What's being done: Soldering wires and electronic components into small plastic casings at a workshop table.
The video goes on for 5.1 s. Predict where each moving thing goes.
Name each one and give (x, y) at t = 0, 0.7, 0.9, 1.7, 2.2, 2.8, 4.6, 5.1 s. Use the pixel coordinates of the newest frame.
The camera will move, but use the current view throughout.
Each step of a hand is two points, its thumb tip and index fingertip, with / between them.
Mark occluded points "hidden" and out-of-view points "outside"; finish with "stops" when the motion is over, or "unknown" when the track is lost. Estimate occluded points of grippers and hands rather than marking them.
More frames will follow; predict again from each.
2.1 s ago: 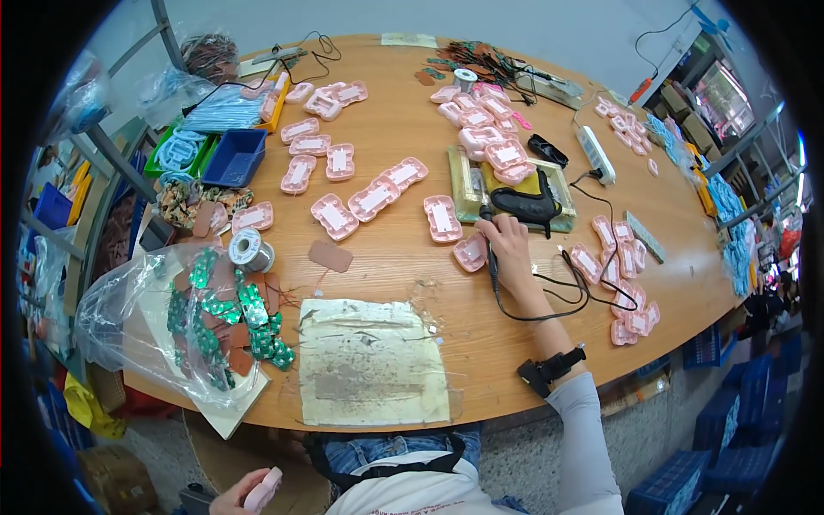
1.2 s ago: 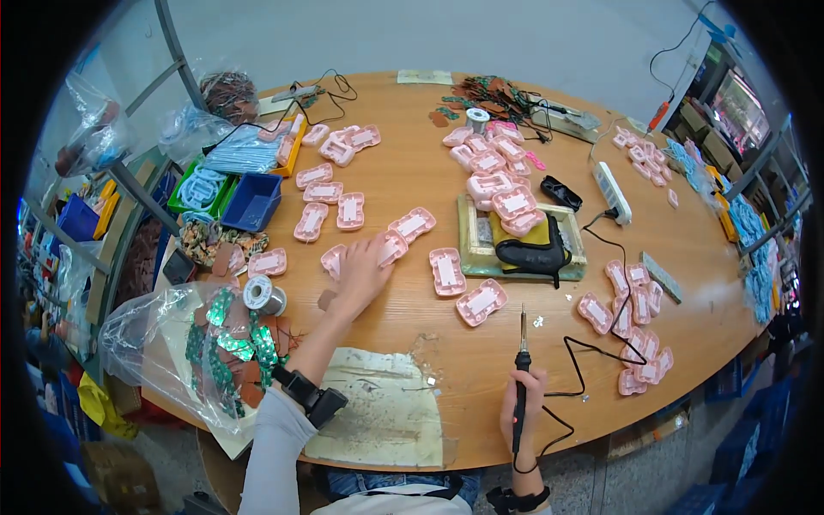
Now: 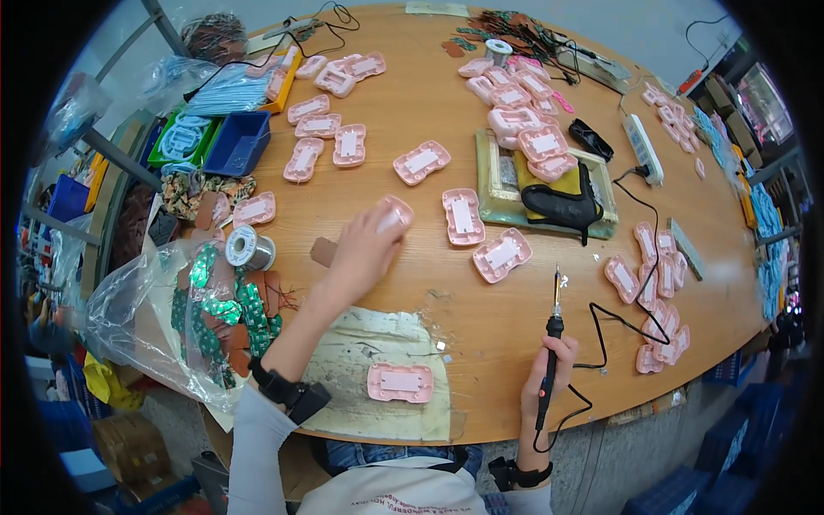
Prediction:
black soldering iron: (554, 335) (553, 336) (555, 335) (569, 338) (567, 334) (569, 333) stops
pink plastic casing: (391, 218) (403, 377) stops
pink plastic casing: (463, 215) (463, 215) (459, 210) (484, 244) (398, 273) (406, 306) stops
pink plastic casing: (501, 255) (501, 255) (501, 254) (521, 264) (411, 316) (415, 346) stops
left hand: (391, 249)/(400, 217) (474, 277)/(477, 246) (493, 259)/(485, 232) (524, 295)/(531, 259) (388, 336)/(437, 311) (389, 314)/(393, 282) unknown
right hand: (544, 351)/(546, 342) (543, 352)/(548, 340) (546, 351)/(548, 341) (559, 353)/(561, 344) (555, 350)/(558, 340) (560, 350)/(561, 338) (572, 346)/(570, 336) (564, 343)/(563, 333)

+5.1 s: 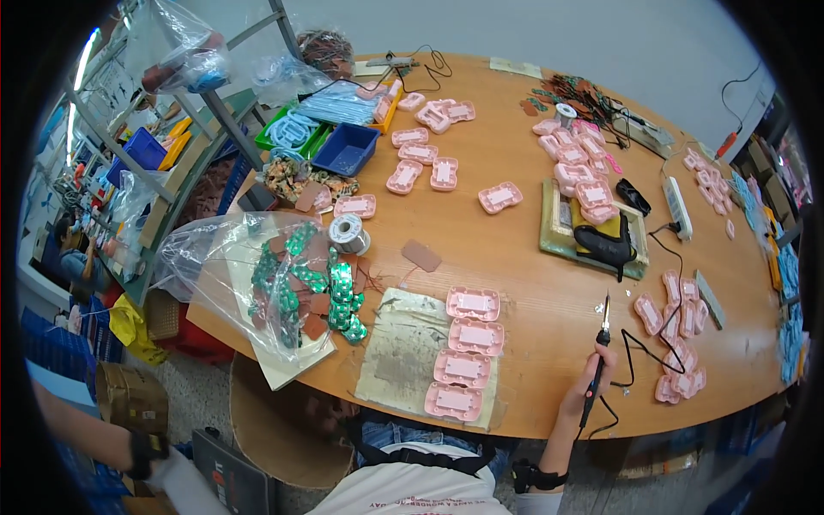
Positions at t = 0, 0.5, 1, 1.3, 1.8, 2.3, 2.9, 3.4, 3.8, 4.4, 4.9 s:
black soldering iron: (603, 345) (589, 346) (574, 326) (570, 324) (566, 324) (569, 325) (533, 340) (526, 342) stops
thin silver solder wire: hidden (422, 283) (416, 287) (417, 281) (450, 282) (461, 290) (473, 312) stops
right hand: (594, 356)/(593, 347) (587, 364)/(590, 345) (576, 342)/(582, 326) (574, 340)/(578, 325) (570, 339)/(572, 324) (575, 340)/(576, 330) (545, 339)/(549, 344) (534, 344)/(541, 347) stops

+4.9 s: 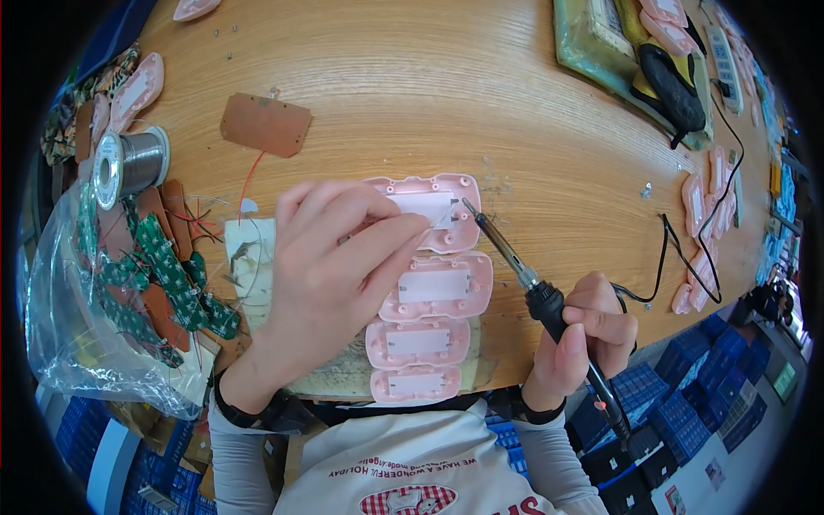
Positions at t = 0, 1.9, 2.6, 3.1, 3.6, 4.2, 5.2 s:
black soldering iron: (547, 305) (544, 312) (557, 331) (551, 355) (548, 354) (544, 358) (550, 369)
thin silver solder wire: (431, 220) (440, 229) (445, 277) (453, 278) (454, 279) (454, 280) (453, 297)
left hand: (405, 243)/(411, 230) (411, 251)/(423, 234) (420, 284)/(426, 270) (432, 295)/(436, 287) (433, 292)/(437, 284) (434, 293)/(431, 286) (431, 306)/(435, 298)
right hand: (566, 328)/(576, 325) (558, 332)/(570, 324) (569, 355)/(585, 338) (569, 375)/(578, 360) (565, 374)/(574, 360) (562, 380)/(573, 364) (567, 390)/(579, 373)

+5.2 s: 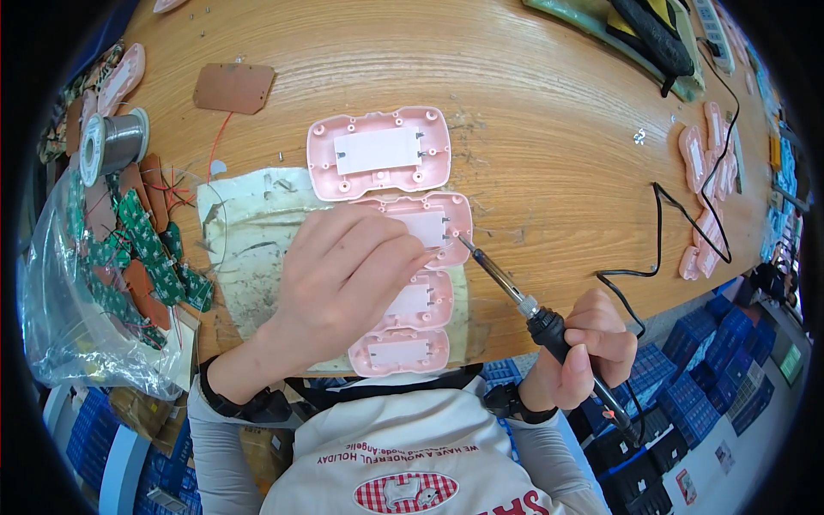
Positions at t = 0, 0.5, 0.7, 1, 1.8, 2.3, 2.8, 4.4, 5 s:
black soldering iron: (547, 328) (540, 326) (536, 323) (536, 322) (543, 342) (532, 363) (516, 359) (513, 370) (517, 385)
thin silver solder wire: (431, 250) (429, 247) (429, 246) (422, 241) (401, 230) (409, 296) (413, 293) (420, 303) (391, 319)
right hand: (569, 352)/(582, 333) (560, 344)/(571, 331) (557, 342)/(568, 329) (557, 340)/(567, 329) (561, 363)/(571, 348) (549, 383)/(561, 368) (530, 373)/(544, 364) (527, 382)/(540, 374) (530, 401)/(542, 392)

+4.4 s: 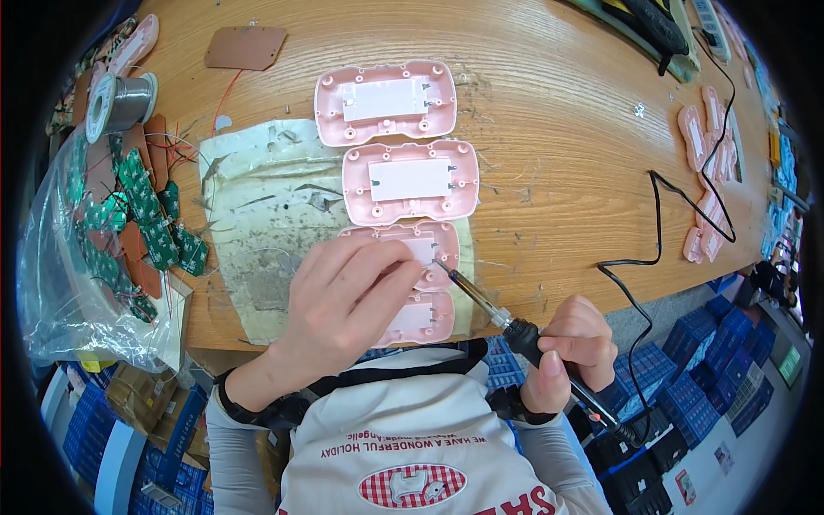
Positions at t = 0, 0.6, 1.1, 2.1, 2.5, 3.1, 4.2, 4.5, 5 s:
black soldering iron: (523, 337) (528, 353) (524, 371) (511, 372) (510, 378) (514, 385) (507, 380) (507, 380) (544, 365)
thin silver solder wire: (424, 267) (393, 281) (419, 307) (422, 308) (408, 307) (423, 321) (421, 318) (423, 318) (372, 191)
left hand: (394, 297)/(407, 266) (372, 294)/(377, 278) (399, 313)/(397, 313) (405, 317)/(404, 311) (395, 314)/(392, 309) (406, 329)/(403, 327) (410, 328)/(409, 323) (410, 332)/(411, 324) (362, 196)/(317, 200)
right hand: (538, 349)/(552, 342) (542, 371)/(555, 361) (537, 386)/(550, 376) (523, 383)/(536, 377) (521, 389)/(533, 384) (527, 396)/(538, 390) (518, 392)/(531, 387) (519, 392)/(530, 387) (562, 379)/(569, 367)

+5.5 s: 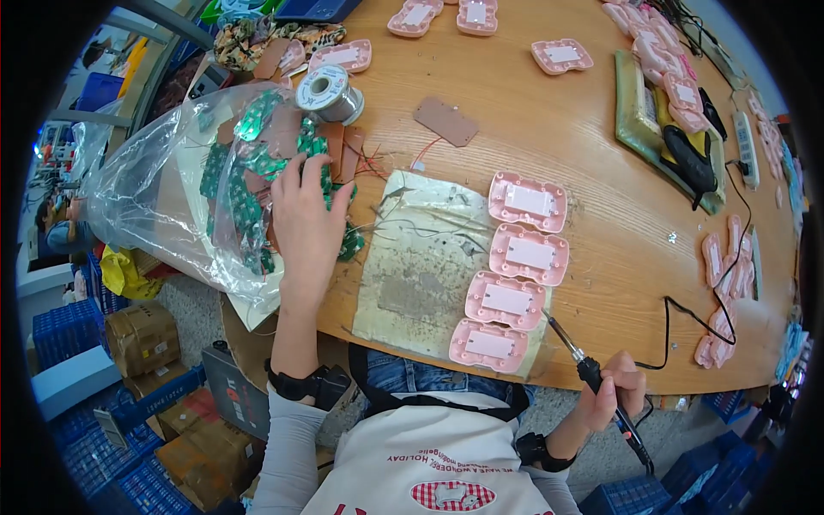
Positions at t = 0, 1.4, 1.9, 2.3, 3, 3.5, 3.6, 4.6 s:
black soldering iron: (591, 373) (593, 363) (624, 331) (633, 292) (609, 271) stops
green circuit board with wires: (346, 241) (387, 277) (414, 256) (455, 221) (478, 199) (486, 196) (486, 195) hidden
left hand: (346, 184)/(330, 163) (405, 252)/(399, 249) (446, 240)/(441, 240) (497, 205)/(493, 203) (519, 218)/(511, 213) stops
right hand: (608, 381)/(609, 383) (611, 369)/(614, 375) (643, 340)/(644, 346) (650, 296)/(653, 303) (621, 277)/(631, 277) (614, 275)/(626, 273) (613, 275)/(625, 273) (609, 281)/(623, 272)

